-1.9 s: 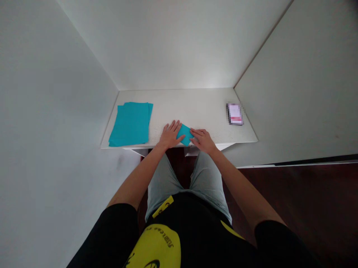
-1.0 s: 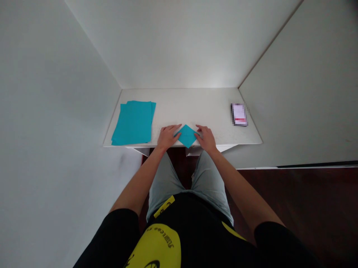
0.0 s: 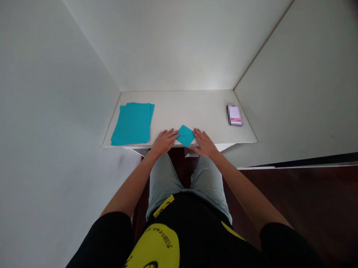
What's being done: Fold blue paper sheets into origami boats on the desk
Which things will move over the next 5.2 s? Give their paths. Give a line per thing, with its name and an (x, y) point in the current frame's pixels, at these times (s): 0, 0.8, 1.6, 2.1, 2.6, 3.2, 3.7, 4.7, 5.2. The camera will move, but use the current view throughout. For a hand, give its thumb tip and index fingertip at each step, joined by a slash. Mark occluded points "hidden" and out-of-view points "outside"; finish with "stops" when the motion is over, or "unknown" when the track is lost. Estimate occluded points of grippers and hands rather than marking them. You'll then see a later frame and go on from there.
blue origami paper: (185, 136) (188, 133) (192, 139) (191, 139) (193, 141) (190, 126) (187, 126) (188, 132) (187, 134)
left hand: (174, 140)/(180, 134) (182, 132)/(180, 131) (182, 141)/(184, 139) (184, 144)/(184, 139) (184, 144)/(184, 144) (183, 129)/(180, 131) (187, 137)/(185, 138) (186, 136)/(185, 128) (182, 132)/(182, 133)
right hand: (189, 146)/(191, 131) (196, 130)/(197, 132) (197, 132)/(193, 130) (195, 142)/(196, 131) (201, 141)/(197, 132) (196, 130)/(197, 122) (188, 132)/(189, 129) (189, 133)/(189, 129) (191, 136)/(188, 134)

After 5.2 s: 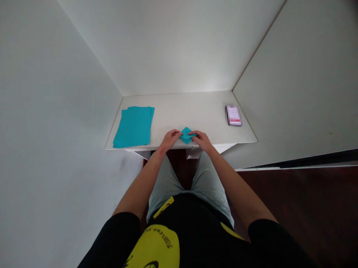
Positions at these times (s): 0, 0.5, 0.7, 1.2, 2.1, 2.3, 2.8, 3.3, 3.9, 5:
blue origami paper: (186, 136) (186, 137) (186, 137) (187, 132) (182, 130) (184, 132) (185, 129) (183, 134) (183, 134) (204, 120)
left hand: (182, 134)/(181, 135) (183, 133)/(182, 134) (183, 133)/(181, 135) (179, 129)/(177, 131) (182, 134)/(180, 133) (183, 134)/(181, 133) (171, 124)/(169, 129) (186, 147)/(185, 136) (176, 143)/(168, 130) (172, 139)/(170, 128)
right hand: (191, 137)/(188, 135) (188, 138)/(187, 131) (189, 136)/(188, 133) (194, 128)/(194, 132) (191, 133)/(195, 134) (189, 134)/(190, 137) (191, 131)/(193, 137) (190, 133)/(194, 128) (194, 135)/(194, 127) (216, 127)/(218, 128)

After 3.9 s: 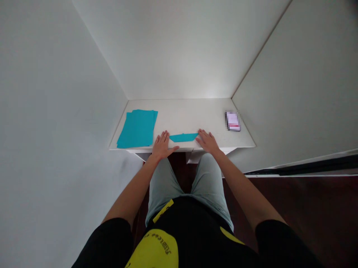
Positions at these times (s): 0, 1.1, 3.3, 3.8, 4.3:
blue origami paper: (183, 138) (204, 124) (220, 118) stops
right hand: (195, 139)/(195, 131) (216, 131)/(217, 133) unknown

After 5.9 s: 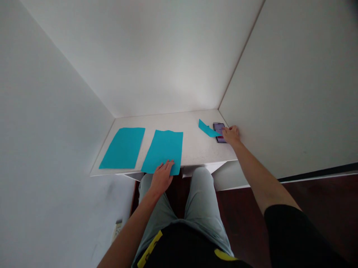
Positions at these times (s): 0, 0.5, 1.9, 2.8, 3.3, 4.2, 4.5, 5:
blue origami paper: (165, 150) (166, 153) (176, 147) (173, 148) (178, 147) (175, 151) stops
left hand: (169, 173)/(175, 165) (158, 173)/(165, 162) (172, 148)/(168, 139) (165, 148)/(161, 138) (174, 150)/(172, 141) (175, 162)/(174, 150) stops
right hand: (224, 130)/(222, 129) (196, 148)/(193, 141) (187, 151)/(187, 143) (172, 146)/(173, 138) (182, 146)/(181, 138) (185, 156)/(186, 154) (183, 153)/(183, 147) (179, 157)/(182, 147)

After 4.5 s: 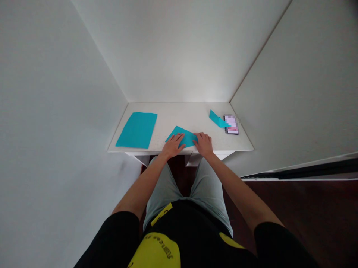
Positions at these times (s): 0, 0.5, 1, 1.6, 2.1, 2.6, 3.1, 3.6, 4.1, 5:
left hand: (184, 145)/(184, 135) (185, 145)/(183, 135) (179, 151)/(182, 145) (188, 147)/(186, 142) (190, 147)/(184, 139) (180, 141)/(181, 137) (188, 146)/(184, 138) (183, 148)/(183, 141) (181, 143)/(183, 136) (181, 153)/(180, 139)
right hand: (193, 140)/(193, 135) (188, 143)/(192, 134) (192, 136)/(197, 129) (192, 136)/(197, 128) (191, 144)/(187, 137) (184, 141)/(186, 138) (187, 143)/(185, 143) (188, 147)/(187, 143) (191, 141)/(187, 137) (186, 150)/(187, 139)

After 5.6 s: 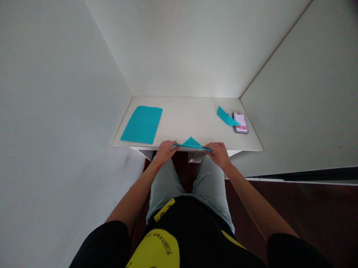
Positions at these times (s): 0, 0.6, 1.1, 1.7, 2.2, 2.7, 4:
left hand: (177, 148)/(179, 147) (180, 139)/(175, 133) (180, 143)/(179, 138) (184, 145)/(181, 135) (178, 139)/(179, 138) (178, 139)/(178, 131) (180, 149)/(183, 141)
right hand: (205, 150)/(203, 149) (200, 142)/(194, 136) (190, 149)/(188, 141) (199, 151)/(196, 145) (201, 144)/(200, 138) (202, 143)/(202, 138) (197, 155)/(199, 142)

